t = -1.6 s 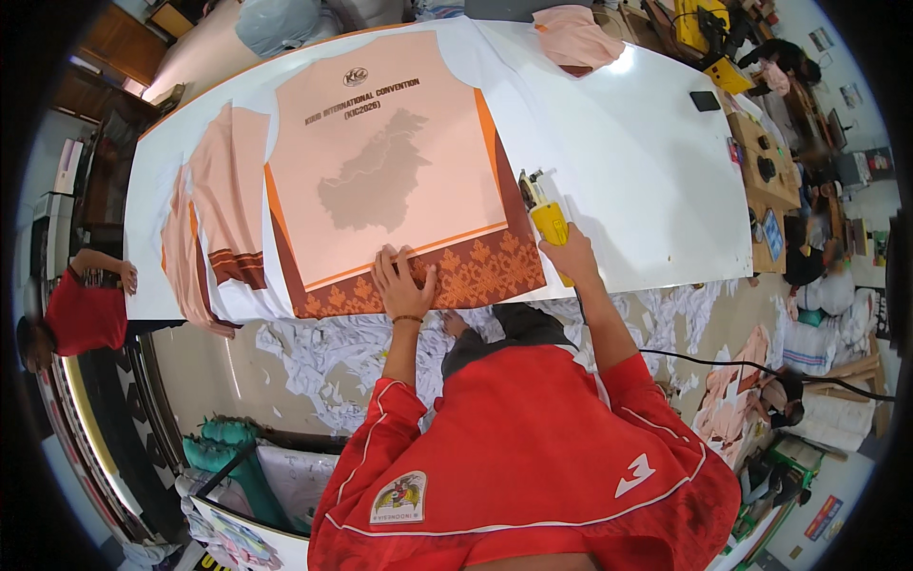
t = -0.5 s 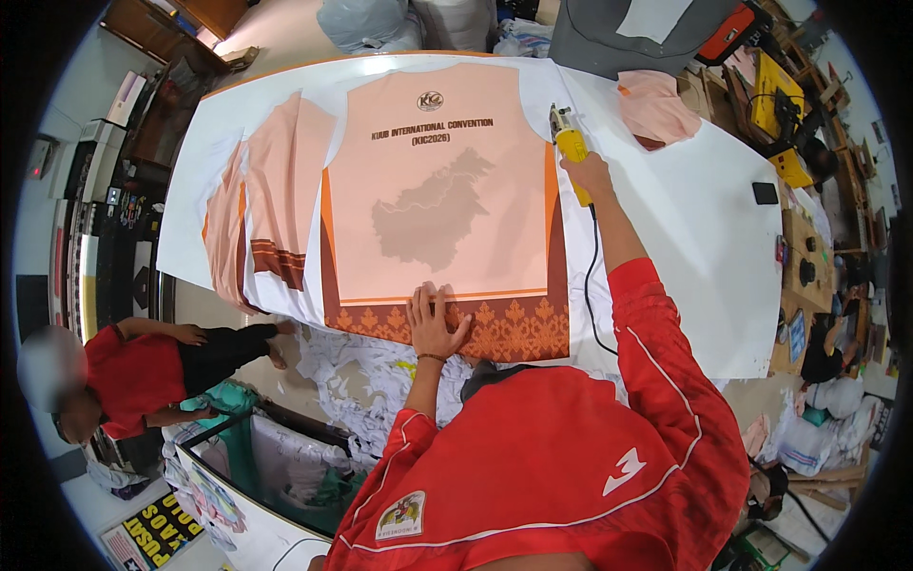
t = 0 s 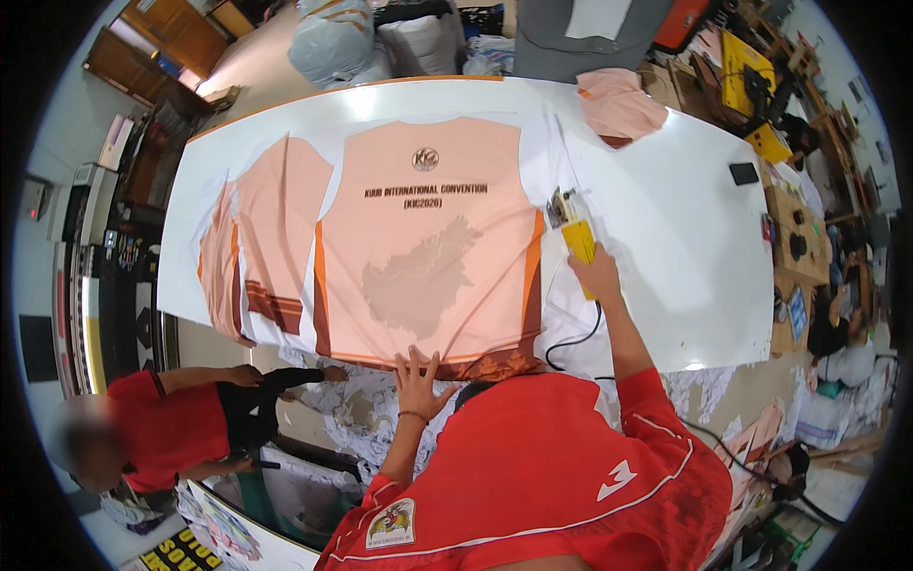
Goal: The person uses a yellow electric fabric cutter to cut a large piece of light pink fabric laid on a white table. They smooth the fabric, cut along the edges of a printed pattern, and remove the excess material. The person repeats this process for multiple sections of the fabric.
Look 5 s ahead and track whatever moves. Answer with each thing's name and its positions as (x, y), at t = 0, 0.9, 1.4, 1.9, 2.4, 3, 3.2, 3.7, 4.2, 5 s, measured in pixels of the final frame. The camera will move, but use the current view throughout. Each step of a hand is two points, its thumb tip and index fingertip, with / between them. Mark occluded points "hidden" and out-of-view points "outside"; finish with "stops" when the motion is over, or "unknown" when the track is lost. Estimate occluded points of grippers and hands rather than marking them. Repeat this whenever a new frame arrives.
yellow electric fabric cutter: (576, 237) (601, 275) (597, 274) (580, 262) (567, 236) (566, 185) (571, 164) (604, 221) (627, 284) (598, 239)
pink shirt panel with map print: (428, 250) (440, 264) (439, 265) (438, 265) (440, 262) (444, 260) (443, 261) (440, 272) (440, 295) (447, 282)
large pink and white printed fabric sheet: (274, 236) (288, 234) (288, 236) (285, 239) (284, 239) (283, 241) (283, 241) (290, 238) (297, 246) (298, 240)
left hand: (457, 386)/(436, 354) (519, 378)/(531, 369) (524, 374)/(531, 361) (526, 374)/(533, 358) (530, 372)/(539, 357) (529, 371)/(542, 357) (532, 354)/(540, 338) (511, 357)/(511, 324) (495, 348)/(492, 336) (485, 323)/(460, 295)
right hand: (569, 258)/(589, 251) (606, 300)/(618, 277) (601, 299)/(612, 273) (582, 289)/(598, 270) (559, 261)/(582, 254) (554, 204)/(578, 206) (556, 180)/(580, 187) (594, 236)/(607, 235) (627, 306)/(644, 287) (602, 259)/(617, 235)

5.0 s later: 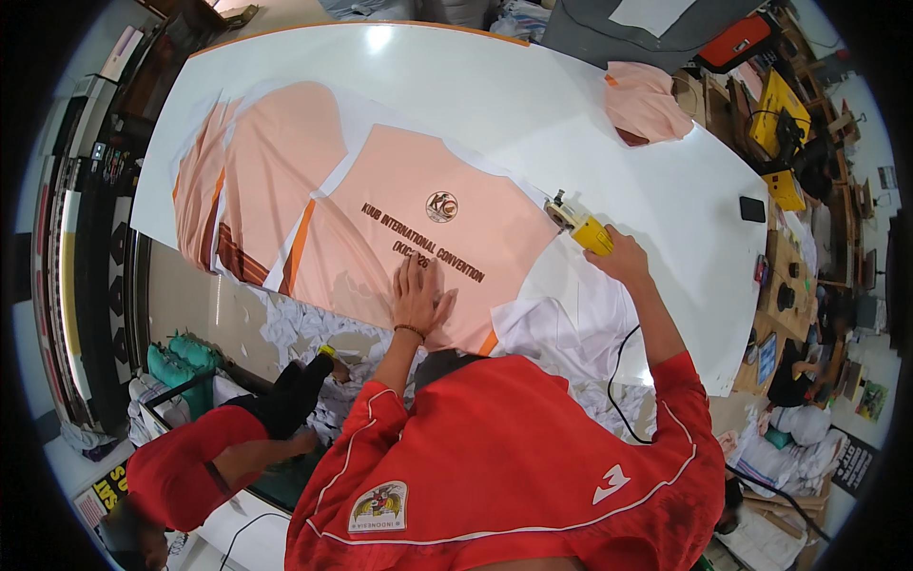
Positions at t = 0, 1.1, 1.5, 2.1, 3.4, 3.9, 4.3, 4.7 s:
yellow electric fabric cutter: (588, 233) (555, 169) (549, 168) (511, 161) (471, 130) (430, 115) (394, 108) (463, 126)
right hand: (587, 255)/(608, 234) (569, 189)/(572, 164) (560, 190)/(563, 158) (524, 184)/(531, 161) (488, 150)/(499, 132) (448, 134)/(459, 113) (416, 127)/(425, 107) (472, 150)/(486, 137)

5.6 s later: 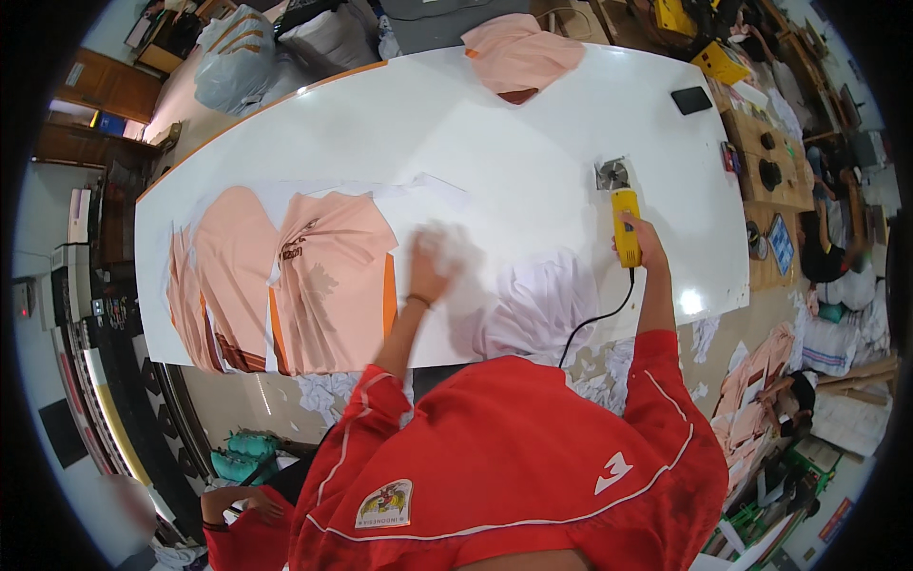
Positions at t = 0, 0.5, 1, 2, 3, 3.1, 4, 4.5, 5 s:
yellow electric fabric cutter: (625, 208) (618, 202) (605, 215) stops
pink shirt panel with map print: (335, 278) (335, 278) (335, 278) (391, 259) (375, 271) (374, 271) (413, 206) (296, 268) (421, 148)
large pink and white printed fabric sheet: (233, 278) (233, 278) (233, 278) (245, 287) (236, 300) (237, 300) (278, 265) (173, 301) (249, 222)
white fabric offcut: (539, 304) (506, 328) (376, 427) hidden hidden hidden hidden hidden hidden
left hand: (455, 264)/(440, 235) (468, 360)/(473, 348) (347, 401)/(347, 400) (276, 350)/(279, 367) (272, 360)/(289, 350) (275, 359)/(290, 354) (123, 284)/(120, 280) (127, 426)/(117, 427) (245, 384)/(242, 378)
right hand: (621, 212)/(619, 224) (612, 205)/(615, 217) (540, 205)/(559, 193) (446, 288)/(471, 278) (512, 307)/(516, 293) (535, 319)/(536, 301) (519, 41)/(523, 29) (749, 155)/(729, 126) (560, 225)/(563, 223)

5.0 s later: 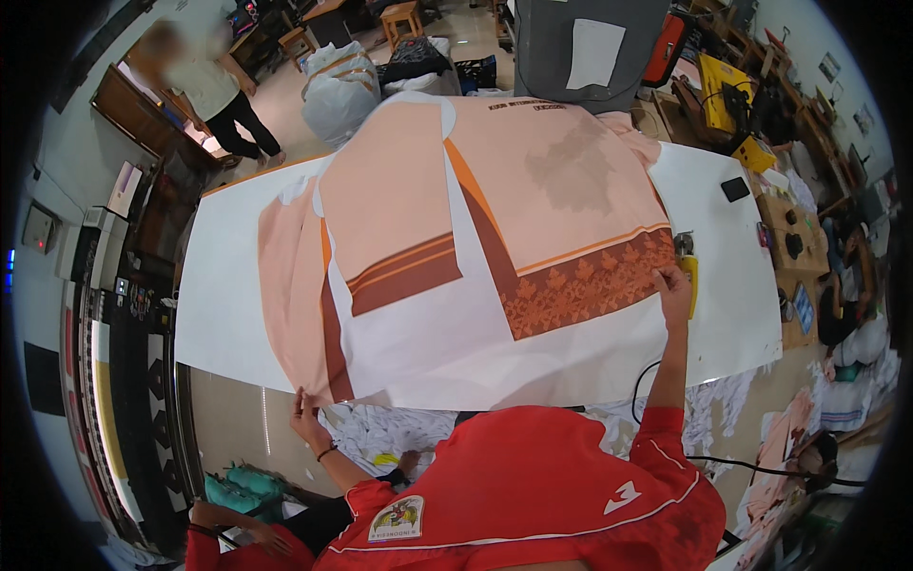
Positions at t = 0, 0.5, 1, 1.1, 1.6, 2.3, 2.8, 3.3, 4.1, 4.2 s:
yellow electric fabric cutter: (690, 273) (690, 273) (681, 267) (679, 267) (673, 290) (623, 360) (583, 410) (571, 425) (551, 433) (552, 433)
pink shirt panel with map print: (564, 193) (555, 220) (557, 230) stops
large pink and white printed fabric sheet: (388, 221) (385, 238) (403, 229) (403, 229) (403, 229) (383, 256) (389, 261) (391, 260) (389, 269) (389, 269)
left hand: (304, 400)/(299, 393) (337, 410)/(331, 409) (417, 351)/(382, 334) (428, 358)/(384, 338) (439, 380)/(382, 358) (424, 383)/(383, 341) (403, 338)/(373, 304) (360, 316)/(329, 302) (442, 393)/(420, 354) (442, 393)/(421, 355)
right hand: (651, 270)/(653, 270) (652, 298)/(654, 297) (675, 272)/(683, 279) (672, 271)/(675, 282) (669, 300)/(664, 299) (610, 375)/(629, 370) (574, 424)/(601, 411) (566, 443)/(593, 424) (552, 451)/(577, 419) (551, 450)/(576, 418)

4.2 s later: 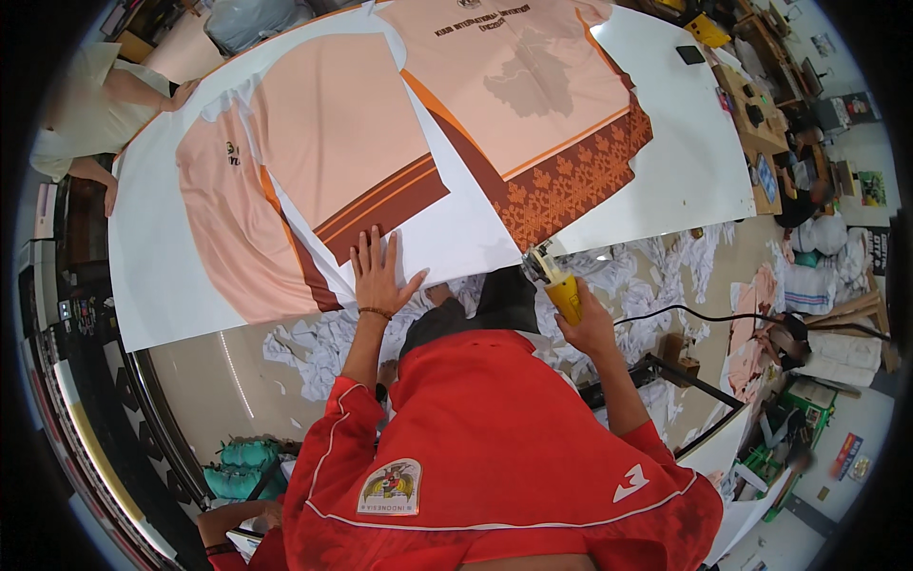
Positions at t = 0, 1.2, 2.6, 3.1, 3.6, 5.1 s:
yellow electric fabric cutter: (562, 294) (538, 241) (444, 95) (426, 72) (450, 86) (596, 198)
large pink and white printed fabric sheet: (335, 150) (335, 150) (335, 150) (335, 150) (325, 134) (345, 183)
left hand: (423, 272)/(391, 232) (426, 267)/(395, 230) (428, 266)/(399, 233) (427, 264)/(402, 237) (365, 224)/(356, 220) (405, 227)/(380, 202)
right hand: (559, 317)/(580, 276) (540, 267)/(556, 224) (453, 122)/(465, 83) (435, 98)/(447, 63) (453, 111)/(460, 100) (583, 223)/(597, 206)

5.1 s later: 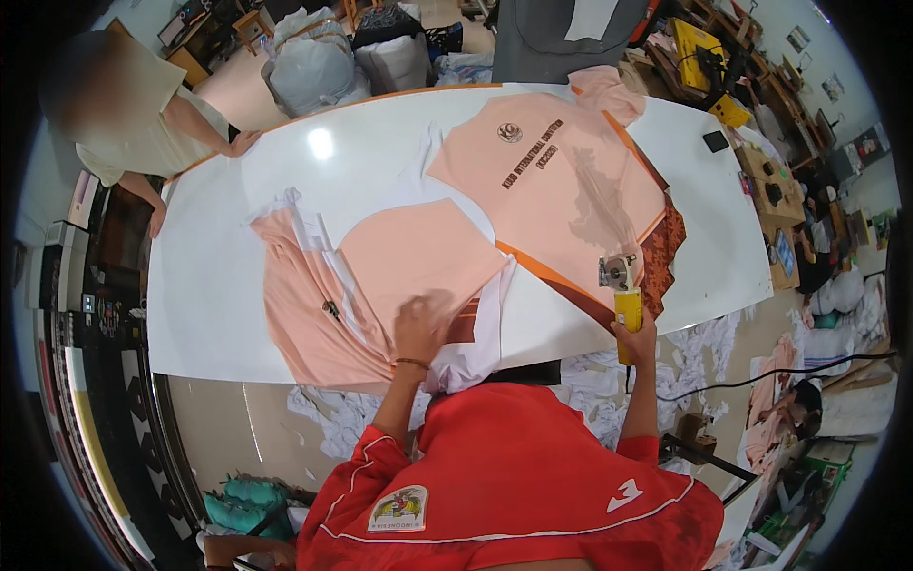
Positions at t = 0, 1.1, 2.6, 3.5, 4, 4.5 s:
yellow electric fabric cutter: (628, 304) (529, 279) (511, 204) (449, 166) (590, 226) (689, 287)
large pink and white printed fabric sheet: (399, 271) (388, 280) (387, 269) (388, 260) (355, 269) (331, 275)
left hand: (454, 322)/(431, 296) (452, 324)/(443, 320) (450, 328)/(440, 323) (448, 326)/(433, 313) (346, 282)/(345, 287) (473, 232)/(437, 215)
right hand: (615, 326)/(627, 310) (528, 307)/(548, 281) (522, 226)/(524, 192) (469, 186)/(467, 158) (593, 248)/(594, 229) (682, 299)/(684, 294)

